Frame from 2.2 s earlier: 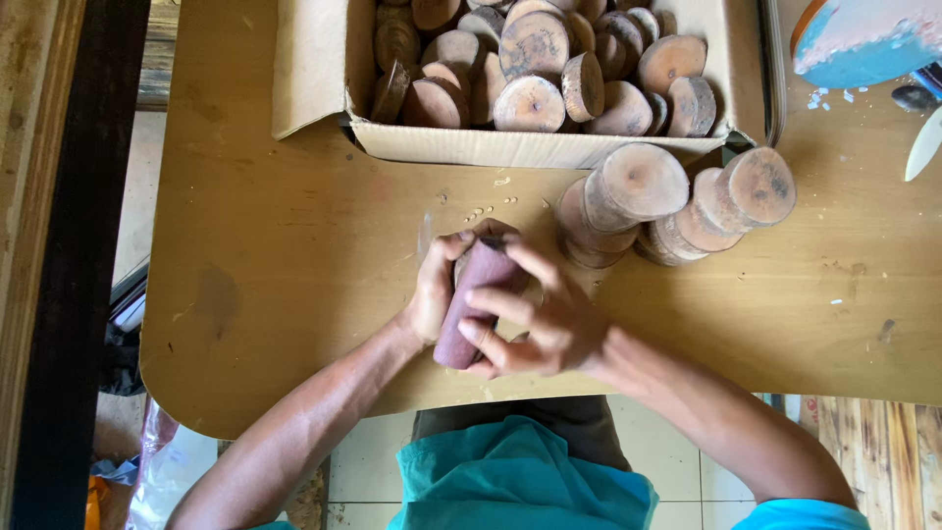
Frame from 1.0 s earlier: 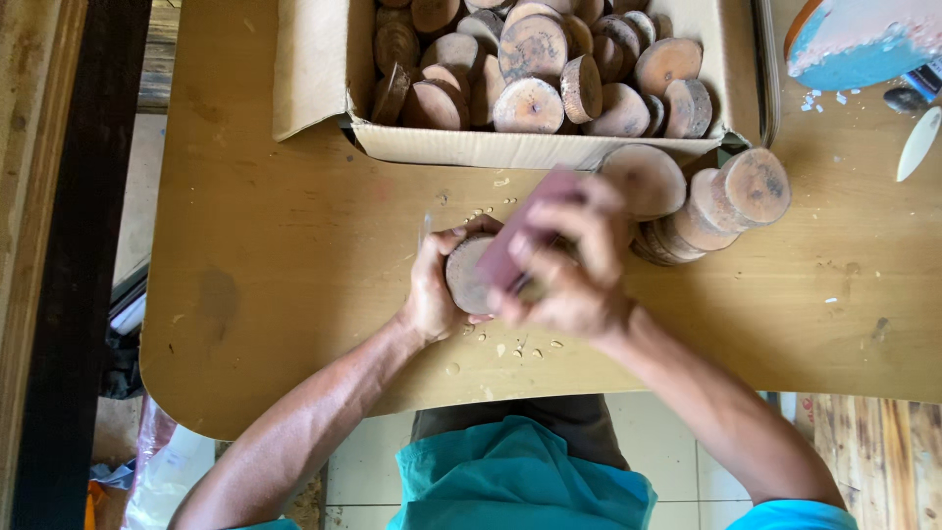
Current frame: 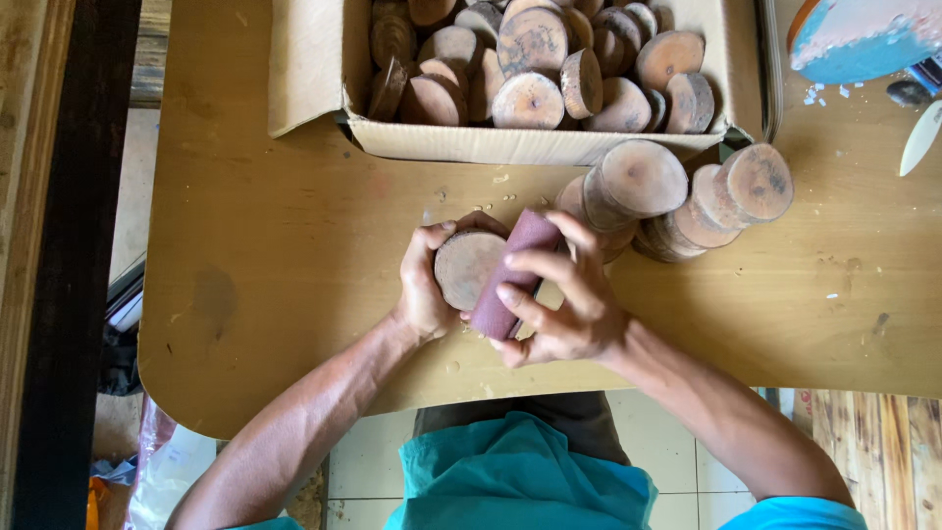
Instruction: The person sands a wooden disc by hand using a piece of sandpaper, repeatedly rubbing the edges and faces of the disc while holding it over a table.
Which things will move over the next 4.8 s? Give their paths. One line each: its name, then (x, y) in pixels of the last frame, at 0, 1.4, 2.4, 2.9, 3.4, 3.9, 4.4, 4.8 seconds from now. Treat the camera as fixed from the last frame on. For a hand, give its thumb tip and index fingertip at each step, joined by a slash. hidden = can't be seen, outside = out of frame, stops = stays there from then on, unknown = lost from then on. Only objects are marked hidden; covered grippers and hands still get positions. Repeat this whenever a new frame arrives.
short stack of wooden discs: (471, 269) (475, 272) (496, 290) (480, 276) (477, 275) (479, 281) stops
maroon sandpaper block: (515, 275) (492, 274) (528, 229) (494, 283) (500, 269) (541, 226) (554, 210) (552, 208)
left hand: (451, 227)/(505, 230) (469, 237)/(506, 228) (488, 248)/(521, 235) (472, 241)/(509, 235) stops
right hand: (492, 332)/(502, 296) (477, 340)/(481, 299) (491, 296)/(516, 244) (480, 344)/(480, 313) (484, 328)/(486, 293) (501, 286)/(523, 239) (514, 272)/(541, 217) (505, 265)/(540, 215)

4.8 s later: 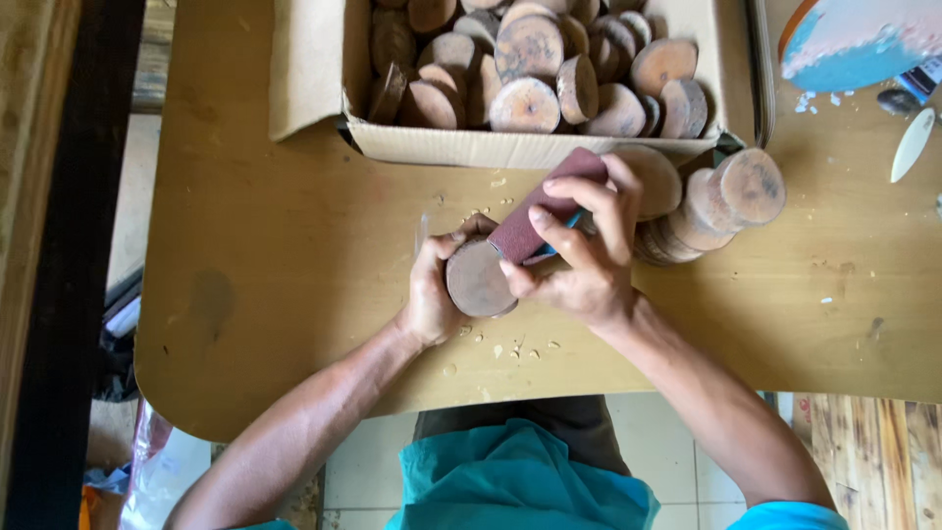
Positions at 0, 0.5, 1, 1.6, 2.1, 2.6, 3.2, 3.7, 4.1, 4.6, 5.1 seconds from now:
short stack of wooden discs: (480, 278) (472, 255) (468, 263) (468, 264) (477, 255) (481, 278) (470, 267) (477, 253) (469, 260) (473, 275) (460, 273)
maroon sandpaper block: (546, 208) (474, 292) (488, 269) (476, 294) (529, 203) (515, 216) (524, 246) (465, 319) (488, 267) (497, 248) (510, 231)
left hand: (462, 239)/(505, 241) (441, 241)/(485, 204) (443, 238)/(485, 217) (444, 233)/(486, 218) (449, 230)/(487, 205) (450, 244)/(483, 211) (440, 239)/(476, 212) (438, 223)/(496, 205) (429, 244)/(468, 217) (449, 248)/(478, 234) (435, 239)/(463, 228)
right hand: (500, 264)/(534, 214) (457, 345)/(453, 314) (468, 321)/(471, 291) (458, 335)/(455, 318) (483, 255)/(520, 201) (473, 278)/(504, 219) (480, 324)/(493, 284) (456, 366)/(449, 345) (478, 325)/(477, 291) (465, 301)/(483, 258) (473, 284)/(492, 239)

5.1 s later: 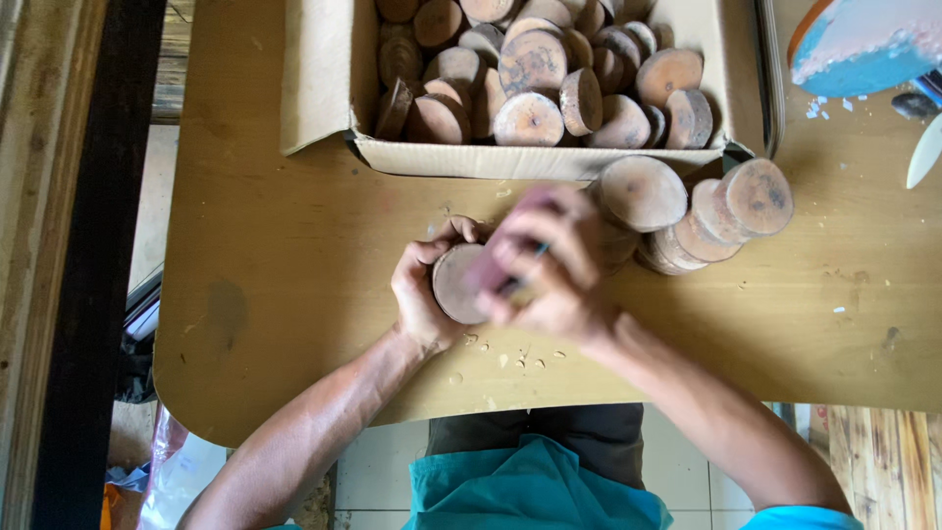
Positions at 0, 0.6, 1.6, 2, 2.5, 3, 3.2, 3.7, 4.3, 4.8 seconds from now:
maroon sandpaper block: (514, 243) (505, 256) (485, 300) (517, 247) (483, 317) (528, 227) (480, 312) (482, 290) (505, 251) (529, 222)
left hand: (440, 250)/(468, 238) (443, 259)/(470, 242) (439, 254)/(467, 240) (438, 252)/(465, 237) (443, 257)/(469, 243) (443, 256)/(469, 241) (442, 258)/(468, 244) (449, 259)/(472, 245) (453, 264)/(477, 248) (460, 256)/(483, 244)
right hand: (477, 296)/(495, 251) (476, 318)/(492, 271) (469, 357)/(468, 321) (485, 303)/(502, 255) (464, 372)/(460, 334) (486, 279)/(510, 230) (464, 371)/(461, 333) (463, 350)/(463, 310) (470, 305)/(488, 258) (482, 269)/(513, 220)

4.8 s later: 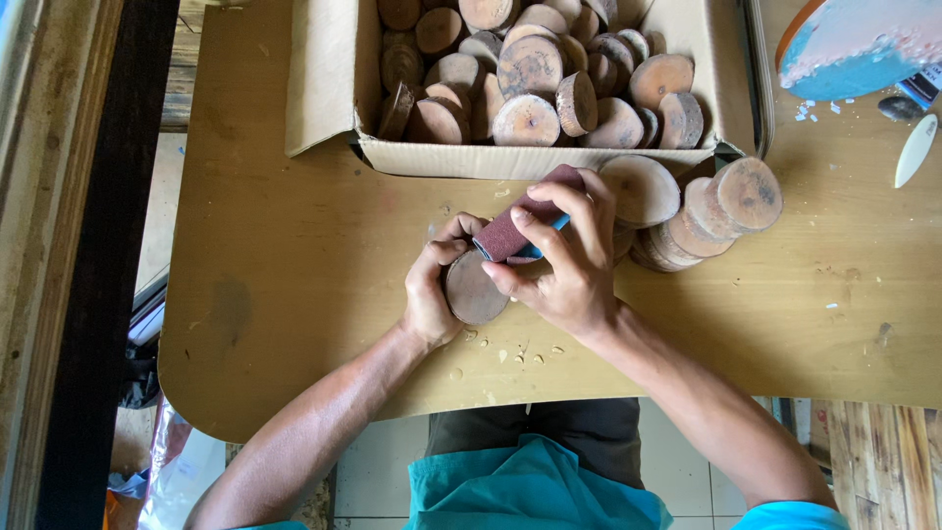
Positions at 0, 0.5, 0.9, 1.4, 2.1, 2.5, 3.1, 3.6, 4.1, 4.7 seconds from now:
short stack of wooden discs: (477, 287) (475, 283) (475, 284) (473, 282) (463, 276) (466, 275) (473, 283) (480, 290) (467, 272) (453, 249)
maroon sandpaper block: (530, 215) (527, 220) (498, 253) (515, 232) (491, 307) (486, 286) (509, 243) (522, 234) (547, 215) (490, 300)
left hand: (462, 251)/(484, 240) (454, 250)/(474, 241) (456, 254)/(480, 245) (450, 249)/(475, 238) (439, 242)/(465, 229) (448, 239)/(469, 231) (453, 248)/(474, 238) (463, 259)/(485, 248) (451, 232)/(470, 217) (416, 196)/(451, 196)
right hand: (484, 261)/(514, 214) (482, 273)/(507, 221) (464, 312)/(479, 264) (474, 287)/(497, 234) (477, 352)/(471, 327) (465, 332)/(464, 308) (472, 298)/(488, 255) (480, 281)/(501, 237) (504, 273)/(530, 218) (474, 342)/(466, 312)

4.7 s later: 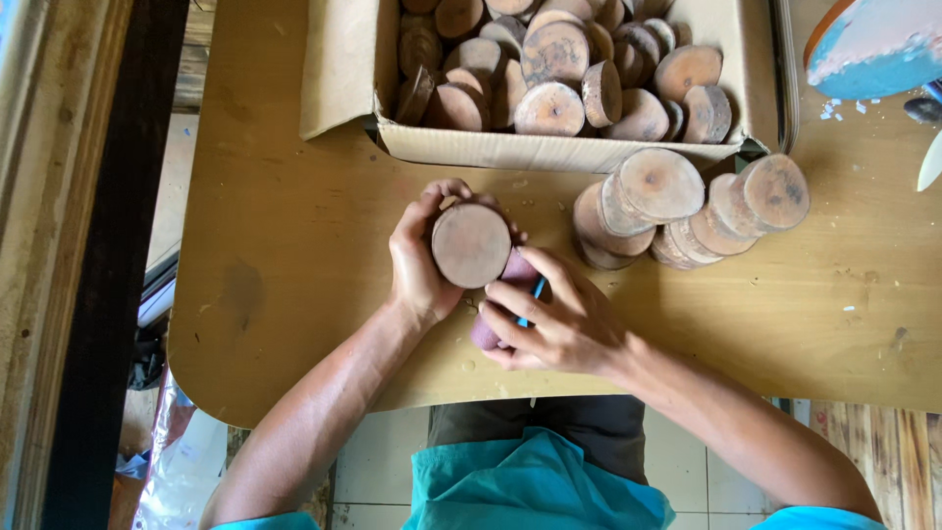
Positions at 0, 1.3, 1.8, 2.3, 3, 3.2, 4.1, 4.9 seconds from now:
short stack of wooden discs: (471, 244) (510, 236) (526, 273) (521, 265) stops
maroon sandpaper block: (506, 297) (566, 287) (562, 240) (545, 252) (564, 253) (555, 256) (549, 252) (564, 226)
left hand: (435, 189)/(470, 190) (521, 291)/(512, 189) (529, 328)/(545, 228) (535, 335)/(544, 223) (532, 316)/(537, 212) (537, 323)/(542, 214) (535, 325)/(540, 211) (528, 306)/(542, 215)
right hand: (489, 339)/(483, 308) (557, 373)/(569, 283) (523, 299)/(555, 236) (509, 317)/(527, 270) (520, 331)/(579, 251) (513, 335)/(561, 255) (507, 327)/(547, 247) (531, 294)/(562, 216)

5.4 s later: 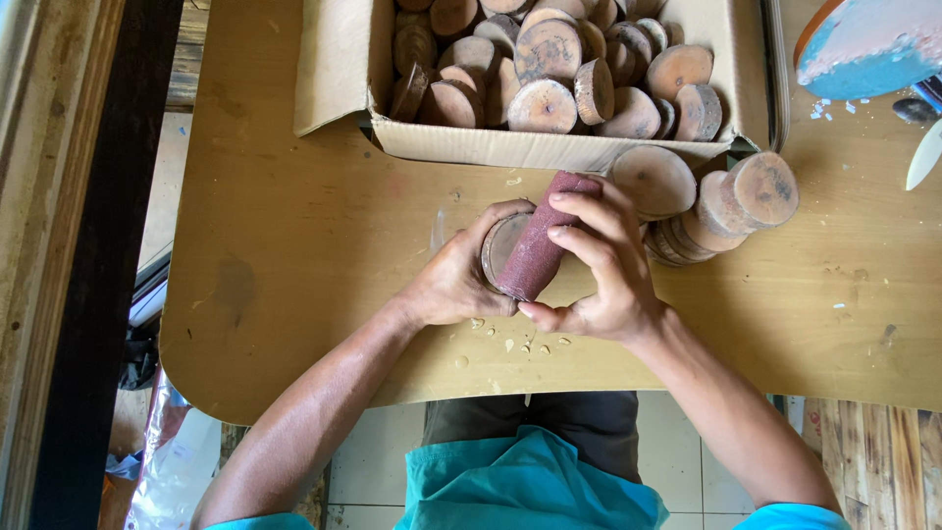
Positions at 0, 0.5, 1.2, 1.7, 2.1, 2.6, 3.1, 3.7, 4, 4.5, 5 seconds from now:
maroon sandpaper block: (549, 237) (567, 209) (530, 257) (535, 250) (557, 208) (546, 225) (542, 236) (554, 240) (549, 240) (541, 234) (535, 236)
right hand: (516, 304)/(551, 234) (529, 271)/(573, 199) (498, 323)/(532, 257) (511, 310)/(545, 239) (523, 273)/(567, 198) (510, 285)/(545, 221) (510, 297)/(543, 239) (527, 305)/(556, 242) (522, 296)/(557, 234) (504, 295)/(542, 234) (498, 294)/(539, 237)

